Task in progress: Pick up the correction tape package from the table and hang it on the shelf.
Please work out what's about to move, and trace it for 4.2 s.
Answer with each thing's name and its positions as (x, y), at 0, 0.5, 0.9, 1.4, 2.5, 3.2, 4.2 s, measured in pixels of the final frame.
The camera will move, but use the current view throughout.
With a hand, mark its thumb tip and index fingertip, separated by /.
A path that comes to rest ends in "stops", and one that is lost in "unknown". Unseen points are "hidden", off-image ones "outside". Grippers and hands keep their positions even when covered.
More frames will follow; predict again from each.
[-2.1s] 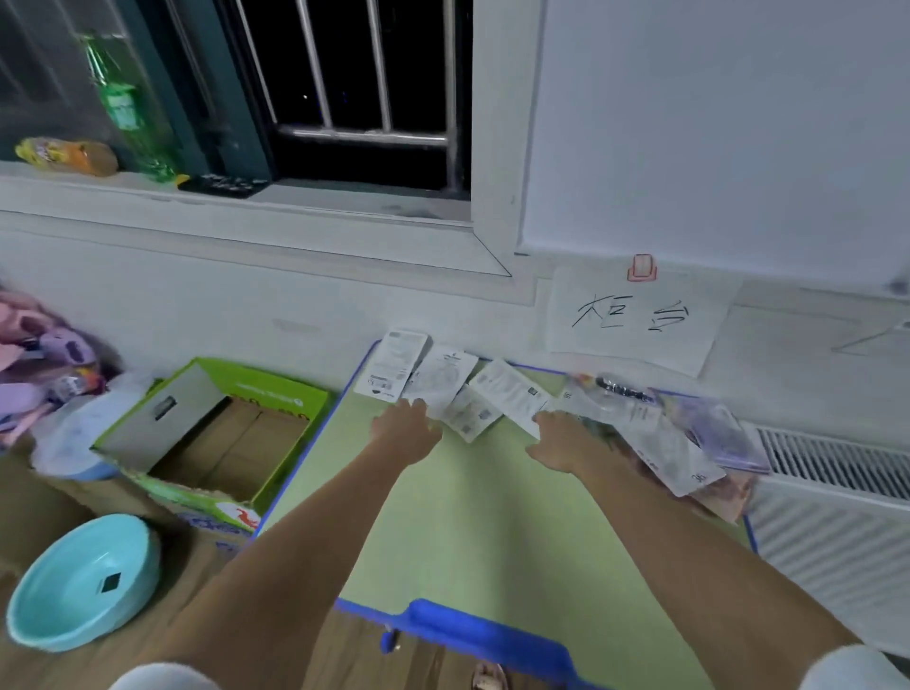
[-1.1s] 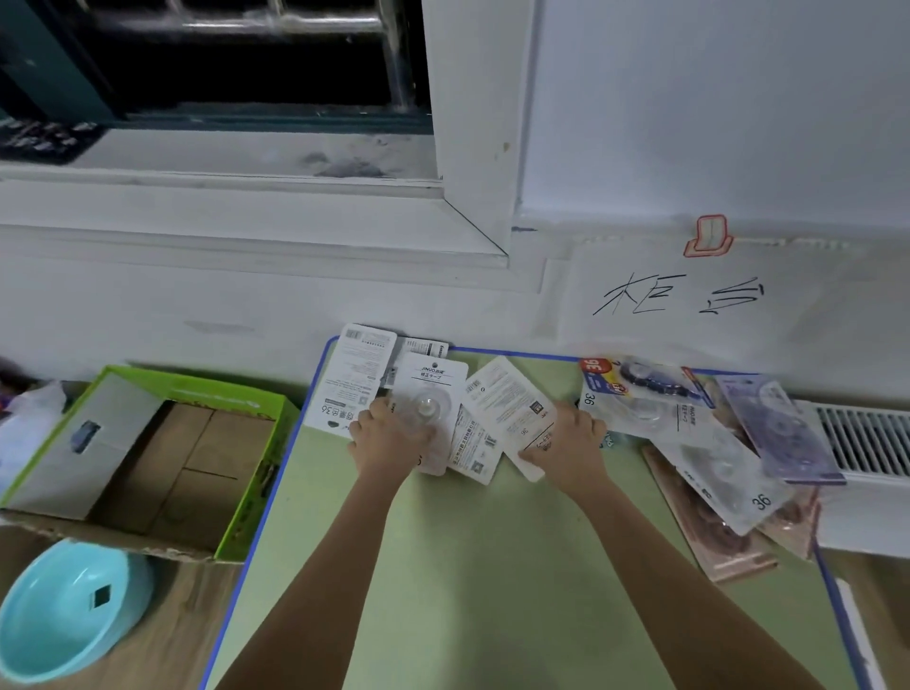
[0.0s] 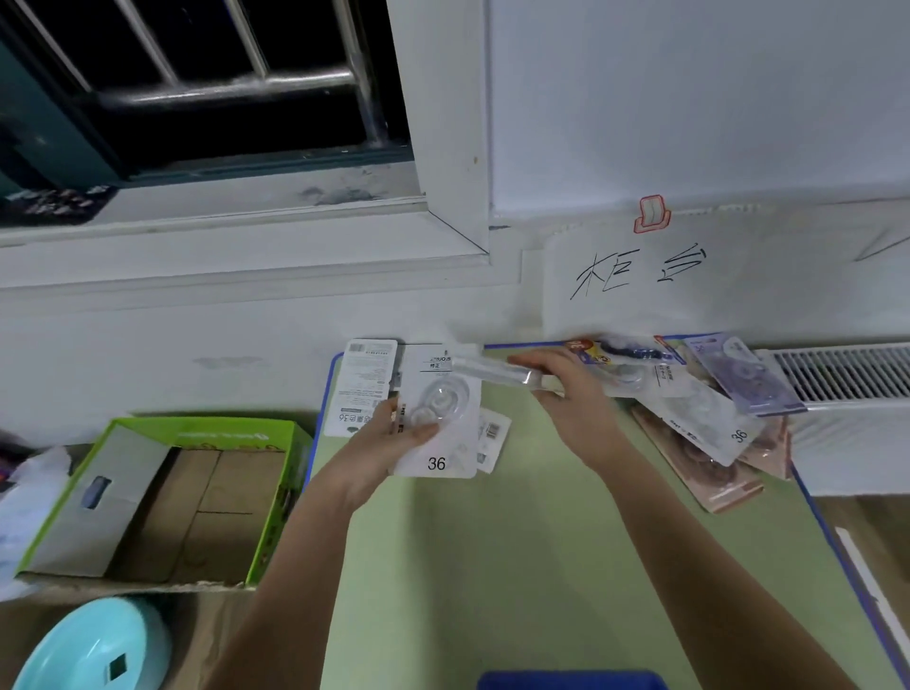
white correction tape pack: (438, 411) (405, 434) (401, 436) (407, 437) hidden hidden hidden
white correction tape pack: (486, 370) (478, 437) (453, 452) (484, 445) hidden hidden hidden
left hand: (446, 426)/(427, 403) (397, 445)/(396, 420) (401, 468)/(402, 420) (408, 454)/(406, 417) unknown
right hand: (536, 394)/(507, 360) (530, 440)/(486, 404) (491, 469)/(493, 395) (487, 443)/(567, 386) unknown

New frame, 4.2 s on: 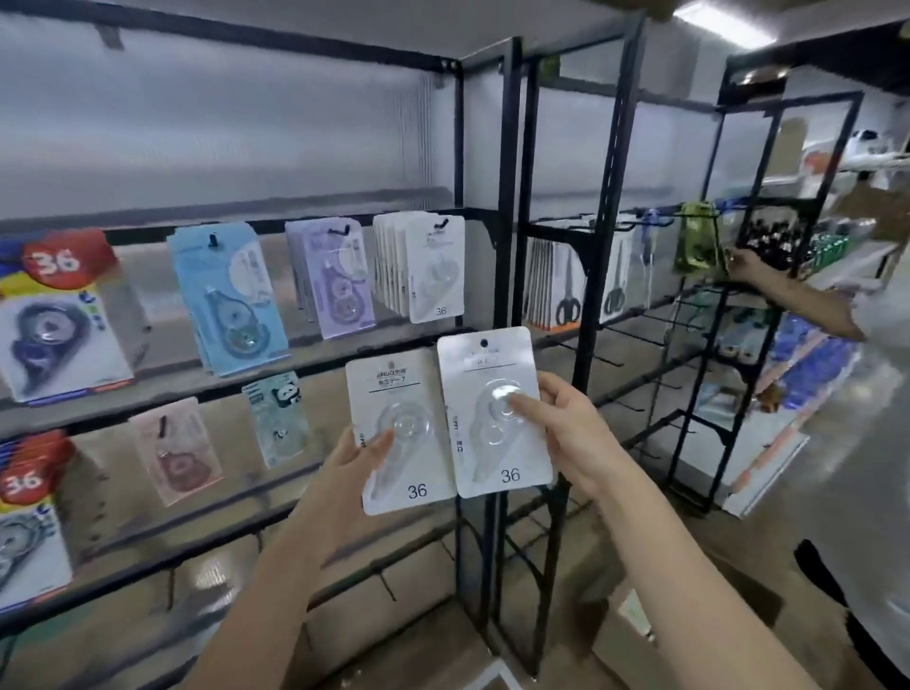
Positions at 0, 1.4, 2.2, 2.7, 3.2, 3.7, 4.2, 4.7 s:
white correction tape pack: (401, 430) (457, 267) (444, 268) stops
left hand: (392, 433)/(393, 416) (461, 267)/(453, 262) (431, 395)/(407, 388) outside unknown
right hand: (508, 401)/(505, 378) (480, 278)/(477, 276) (470, 394)/(459, 389) outside unknown

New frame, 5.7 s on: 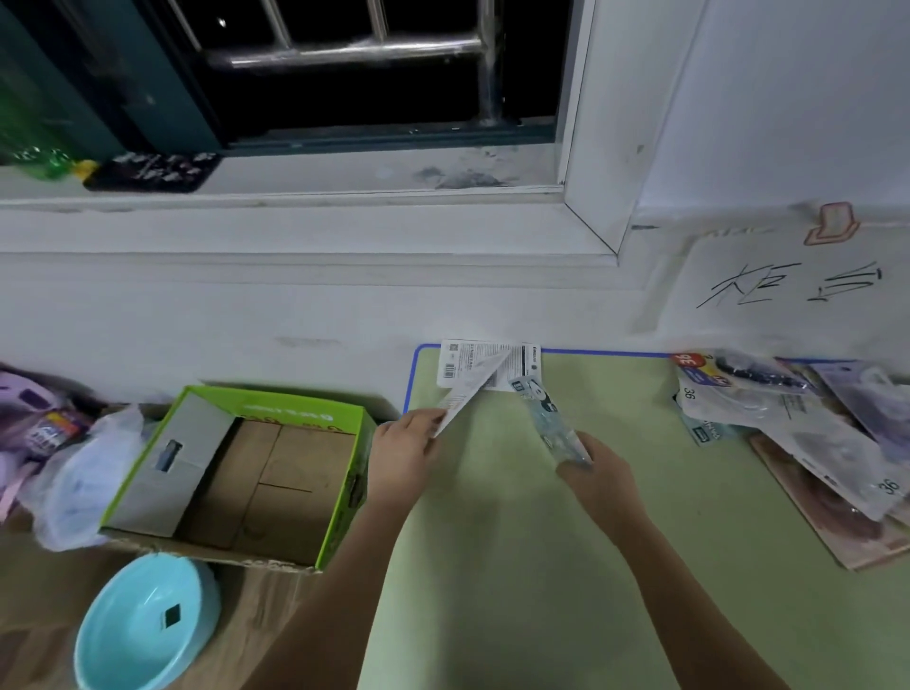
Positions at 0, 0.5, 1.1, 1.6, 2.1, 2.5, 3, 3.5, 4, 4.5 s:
blue correction tape pack: (471, 390) (547, 439) hidden hidden hidden hidden hidden hidden hidden hidden
green panda correction tape pack: (552, 424) (662, 521) hidden hidden hidden hidden hidden hidden hidden hidden
left hand: (430, 437)/(439, 412) (524, 408)/(521, 398) unknown
right hand: (560, 468)/(548, 446) (618, 553)/(624, 520) unknown

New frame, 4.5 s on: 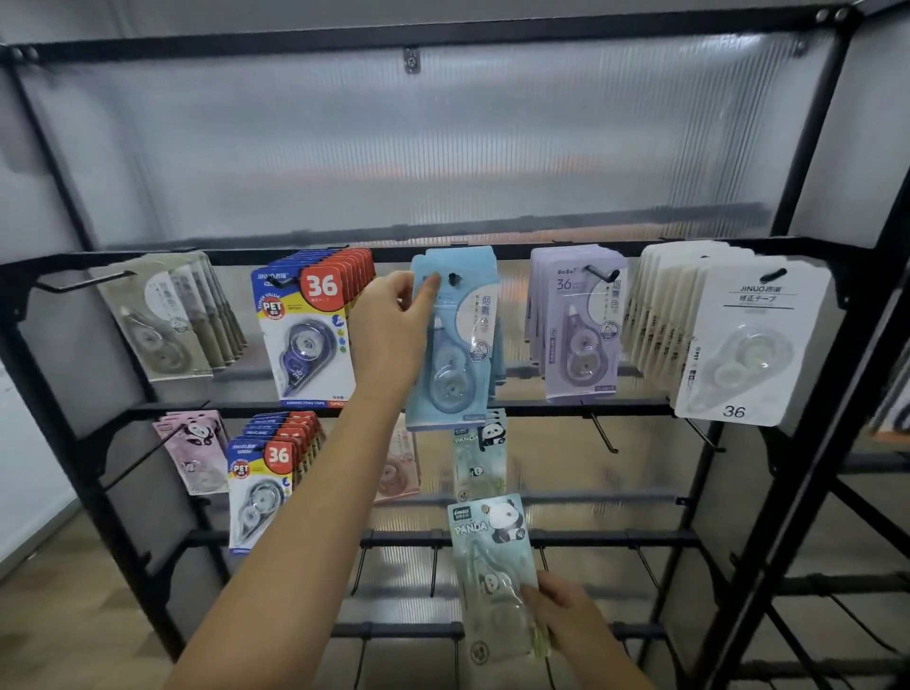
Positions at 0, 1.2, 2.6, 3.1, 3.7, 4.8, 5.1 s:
green panda correction tape pack: (498, 579) (487, 502) (482, 458) stops
left hand: (431, 269)/(423, 308) (406, 538)/(404, 534) (463, 571)/(448, 557) outside/(149, 675) unknown
right hand: (519, 591)/(503, 585) (507, 516)/(496, 511) (522, 574)/(522, 536) outside/(248, 689) unknown

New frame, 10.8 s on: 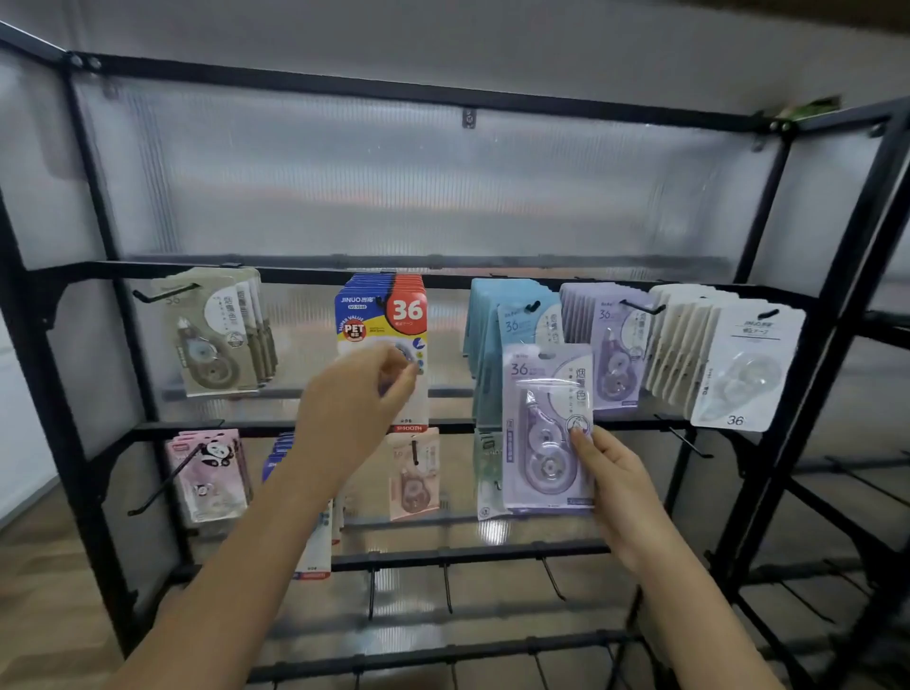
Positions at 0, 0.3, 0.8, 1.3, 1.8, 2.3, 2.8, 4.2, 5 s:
purple correction tape pack: (547, 427) (641, 385) (627, 369) (589, 349) (589, 349) hidden hidden hidden hidden
left hand: (415, 363)/(403, 370) (585, 381)/(566, 367) (619, 426)/(600, 416) (620, 486)/(600, 474) outside unknown
right hand: (571, 430)/(545, 422) (672, 395)/(652, 393) (667, 377)/(655, 386) (652, 414)/(647, 422) outside/(331, 652) unknown

